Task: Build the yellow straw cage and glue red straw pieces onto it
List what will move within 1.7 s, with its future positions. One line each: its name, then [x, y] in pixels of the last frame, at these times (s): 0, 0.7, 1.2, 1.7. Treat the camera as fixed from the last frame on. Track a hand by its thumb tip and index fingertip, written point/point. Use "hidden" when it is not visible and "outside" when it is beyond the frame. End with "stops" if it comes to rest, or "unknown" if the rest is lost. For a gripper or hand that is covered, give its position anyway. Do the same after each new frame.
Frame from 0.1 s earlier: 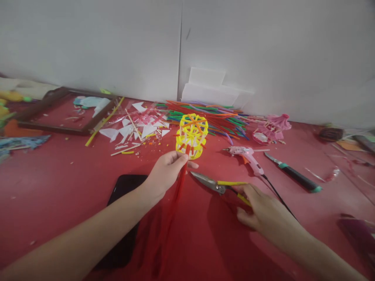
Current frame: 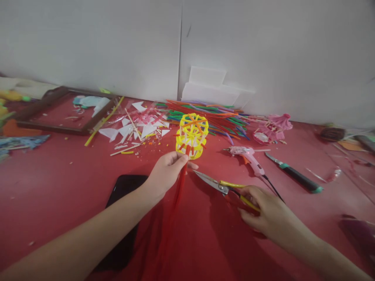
scissors with yellow and red handles: [225, 189] [233, 180] [229, 177] [229, 173]
right hand: [243, 207]/[239, 199] [241, 191]/[248, 193] [235, 183]/[241, 187] [238, 179]/[241, 182]

